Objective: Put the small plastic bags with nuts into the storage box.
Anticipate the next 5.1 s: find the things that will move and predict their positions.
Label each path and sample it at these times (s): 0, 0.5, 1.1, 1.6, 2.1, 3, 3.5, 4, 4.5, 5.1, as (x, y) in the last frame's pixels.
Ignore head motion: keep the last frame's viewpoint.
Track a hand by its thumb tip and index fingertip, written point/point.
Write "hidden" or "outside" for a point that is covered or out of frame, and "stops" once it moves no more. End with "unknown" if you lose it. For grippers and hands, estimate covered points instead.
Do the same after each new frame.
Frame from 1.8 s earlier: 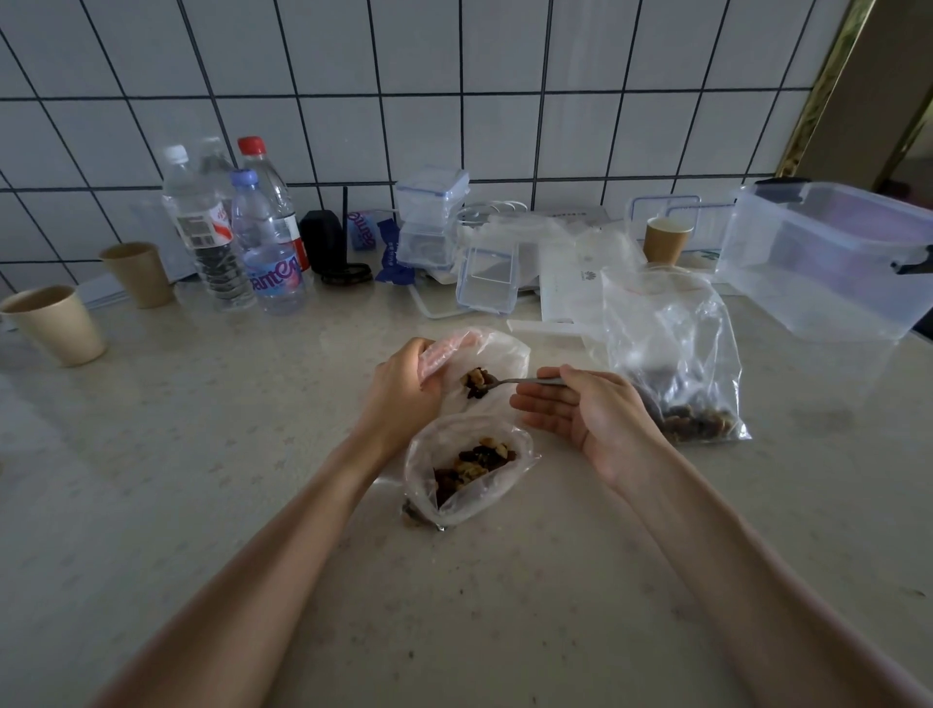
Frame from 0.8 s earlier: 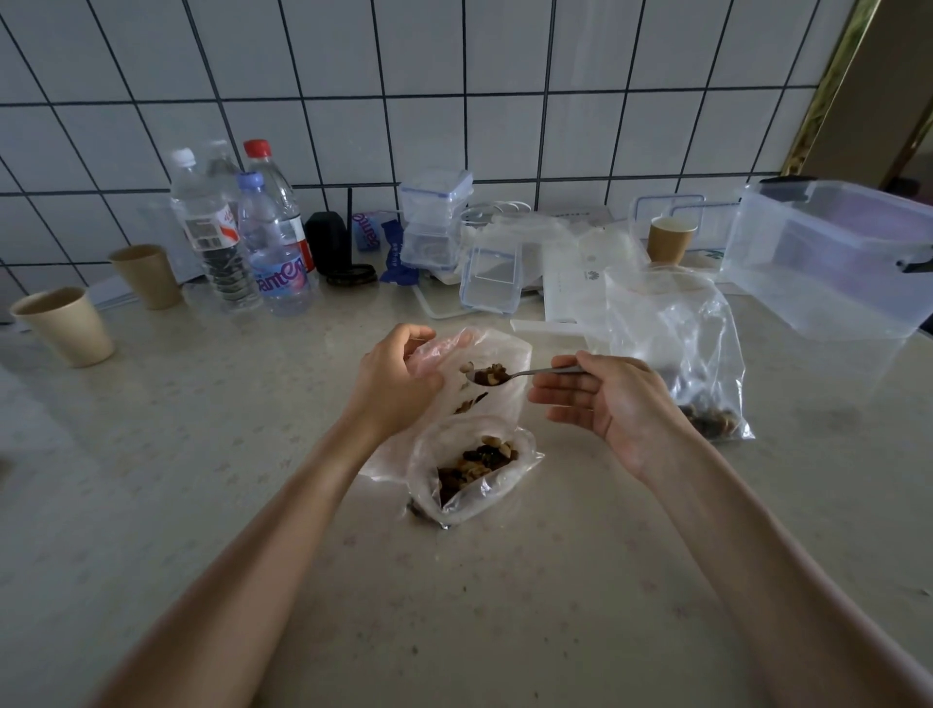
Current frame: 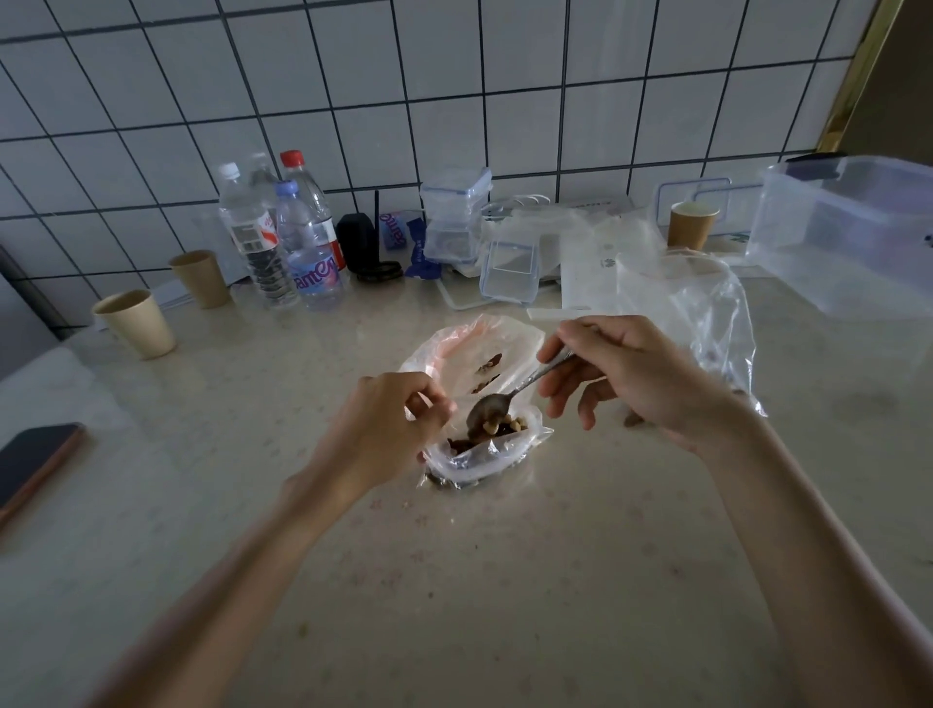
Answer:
metal spoon: (525, 385) (525, 356) (545, 358) (530, 369) (517, 379) (523, 364) (514, 369) (511, 377) (515, 368) (539, 361)
left hand: (450, 401)/(447, 414) (455, 391)/(442, 408) (481, 385)/(441, 388) (458, 360)/(444, 377) (454, 354)/(449, 364) (452, 389)/(433, 389) (469, 378)/(442, 385) (464, 367)/(457, 377) (443, 372)/(443, 363) (445, 355)/(431, 343)
right hand: (563, 327)/(544, 365) (573, 314)/(551, 344) (569, 330)/(552, 353) (566, 336)/(549, 361) (571, 339)/(544, 366) (551, 347)/(533, 360) (547, 351)/(527, 368) (547, 356)/(522, 375) (566, 345)/(537, 364) (597, 299)/(567, 338)

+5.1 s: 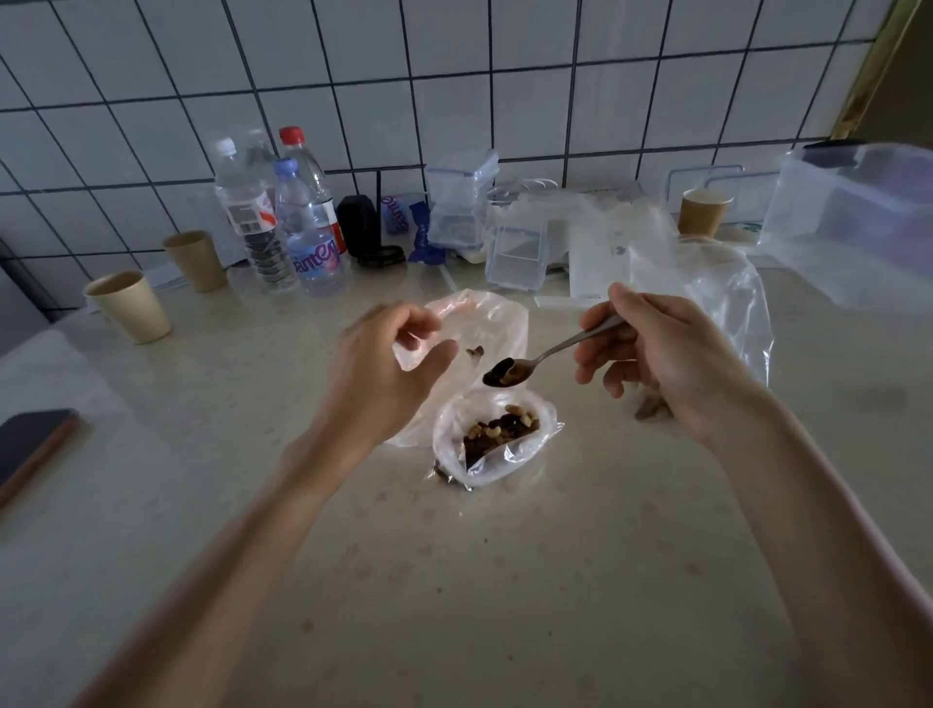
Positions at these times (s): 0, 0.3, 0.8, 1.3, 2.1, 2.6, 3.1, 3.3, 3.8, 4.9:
metal spoon: (551, 352) (591, 405) (585, 334) (513, 318) (493, 326) (508, 338) (503, 339) (500, 348) (503, 345) (564, 444)
left hand: (453, 344)/(438, 331) (468, 396)/(462, 412) (462, 346)/(440, 362) (474, 353)/(443, 331) (477, 353)/(462, 347) (468, 332)/(460, 336) (463, 375)/(436, 374) (473, 373)/(455, 363) (461, 359)/(455, 336) (448, 397)/(441, 431)
right hand: (614, 288)/(582, 328) (589, 306)/(575, 354) (613, 278)/(582, 319) (555, 329)/(546, 338) (544, 336)/(526, 346) (559, 346)/(538, 352) (558, 339)/(536, 353) (555, 349)/(533, 359) (563, 354)/(539, 357) (573, 353)/(550, 373)

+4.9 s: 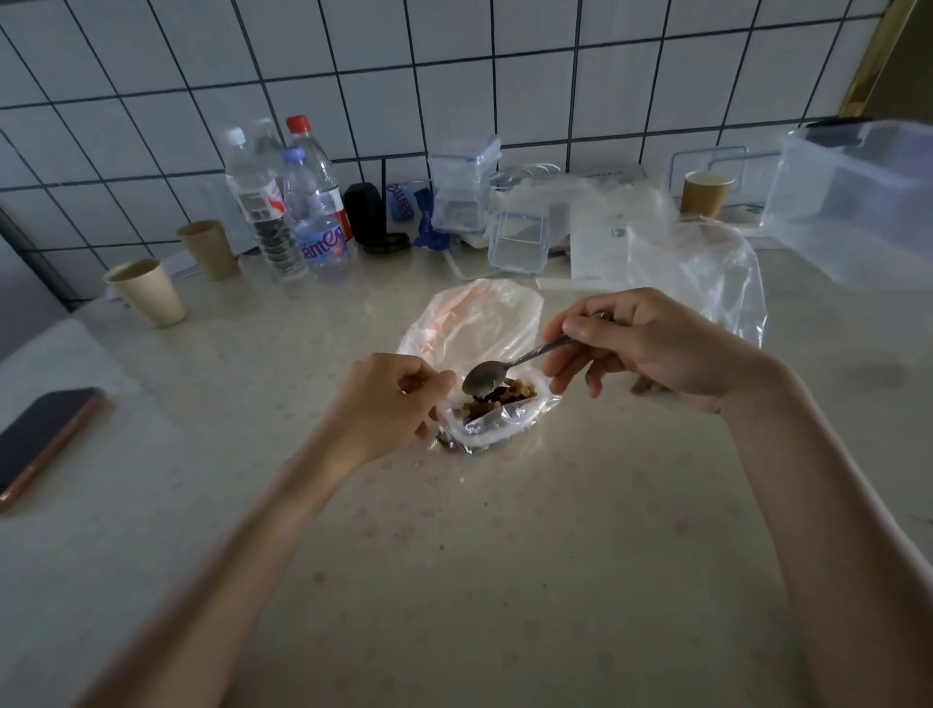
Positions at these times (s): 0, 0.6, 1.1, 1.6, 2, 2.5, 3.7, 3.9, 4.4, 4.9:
metal spoon: (528, 356) (497, 300) (477, 357) (459, 390) (459, 390) (459, 390) (459, 390) (459, 390) hidden hidden
small clear zip bag of nuts: (493, 407) (496, 405) (498, 404) (502, 407) (495, 400) (494, 401) (496, 411) (493, 404) (490, 393) (490, 388)
left hand: (450, 371)/(443, 404) (451, 373)/(442, 404) (434, 359)/(432, 412) (461, 404)/(458, 417) (449, 396)/(435, 410) (438, 370)/(456, 392) (470, 382)/(482, 389) (477, 397)/(474, 386) (441, 359)/(452, 371) (432, 372)/(459, 351)
right hand: (568, 325)/(546, 346) (584, 299)/(561, 309) (561, 329)/(585, 318) (533, 382)/(534, 406) (532, 399)/(552, 400) (529, 367)/(517, 398) (498, 408)/(495, 401) (538, 392)/(501, 371) (525, 351)/(511, 366) (523, 358)/(515, 353)

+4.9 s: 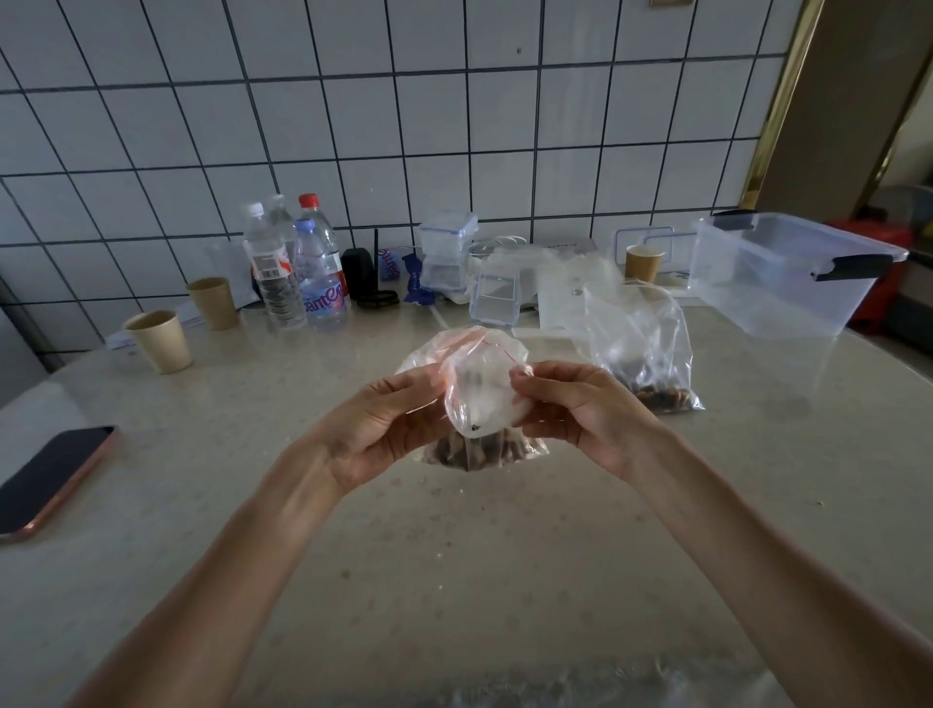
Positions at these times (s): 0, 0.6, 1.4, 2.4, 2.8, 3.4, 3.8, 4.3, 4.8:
small clear zip bag of nuts: (484, 412) (494, 407) (498, 392) (478, 410) (484, 409) (495, 390) (486, 389) (487, 398) (495, 398)
left hand: (449, 390)/(462, 380) (427, 359)/(426, 380) (466, 357)/(458, 354) (481, 341)/(475, 372) (431, 363)/(436, 349) (459, 352)/(466, 346) (418, 332)/(419, 319) (460, 338)/(446, 324) (453, 305)/(452, 314)
right hand: (513, 383)/(505, 381) (544, 368)/(535, 373) (523, 357)/(514, 359) (507, 353)/(507, 371) (543, 360)/(536, 354) (524, 342)/(514, 348) (546, 322)/(539, 315) (516, 340)/(532, 337) (540, 288)/(529, 310)

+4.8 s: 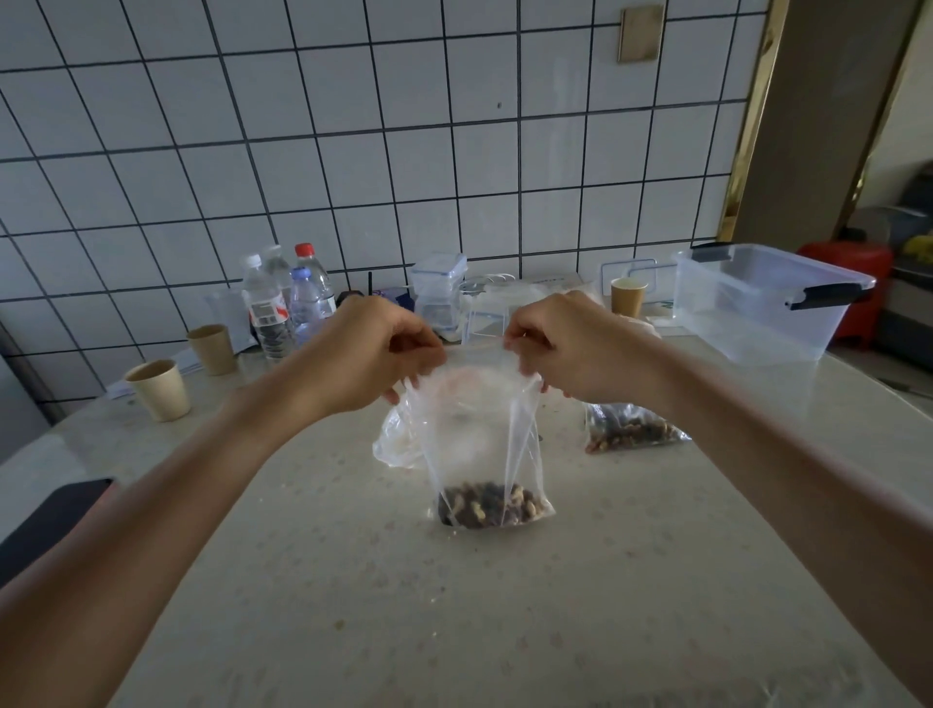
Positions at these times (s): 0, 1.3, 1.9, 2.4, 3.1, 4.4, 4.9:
small clear zip bag of nuts: (481, 441) (495, 467) (489, 450) (482, 445) (635, 381) (634, 396) (634, 396)
left hand: (439, 353)/(438, 361) (479, 424)/(474, 406) (415, 371)/(417, 385) (473, 457)/(472, 460) (512, 521)/(511, 507) (494, 519)/(517, 517) outside
right hand: (519, 334)/(511, 355) (485, 381)/(508, 379) (521, 369)/(520, 362) (516, 445)/(539, 388) (656, 399)/(649, 418) outside outside

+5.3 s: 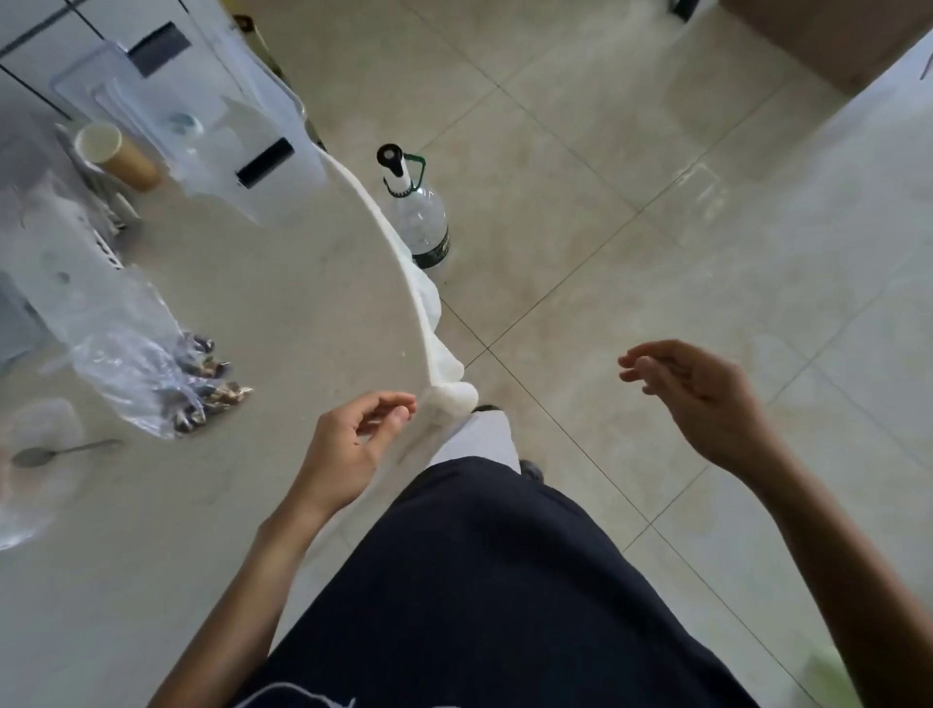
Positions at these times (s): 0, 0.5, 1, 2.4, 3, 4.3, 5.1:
clear storage box with black latches: (219, 120) (219, 120) (219, 120) (441, 251) (310, 434) (264, 327) (263, 325)
left hand: (402, 411)/(416, 403) (395, 257)/(405, 248) (324, 243)/(322, 222) (618, 350)/(604, 345) (457, 601)/(443, 589) (119, 447)/(112, 428) (68, 405)/(62, 404)
right hand: (642, 365)/(628, 360) (566, 147)/(553, 157) (340, 51)/(337, 61) (463, 199)/(447, 206) (347, 374)/(343, 378) (192, 288)/(192, 256) (108, 361)/(132, 356)

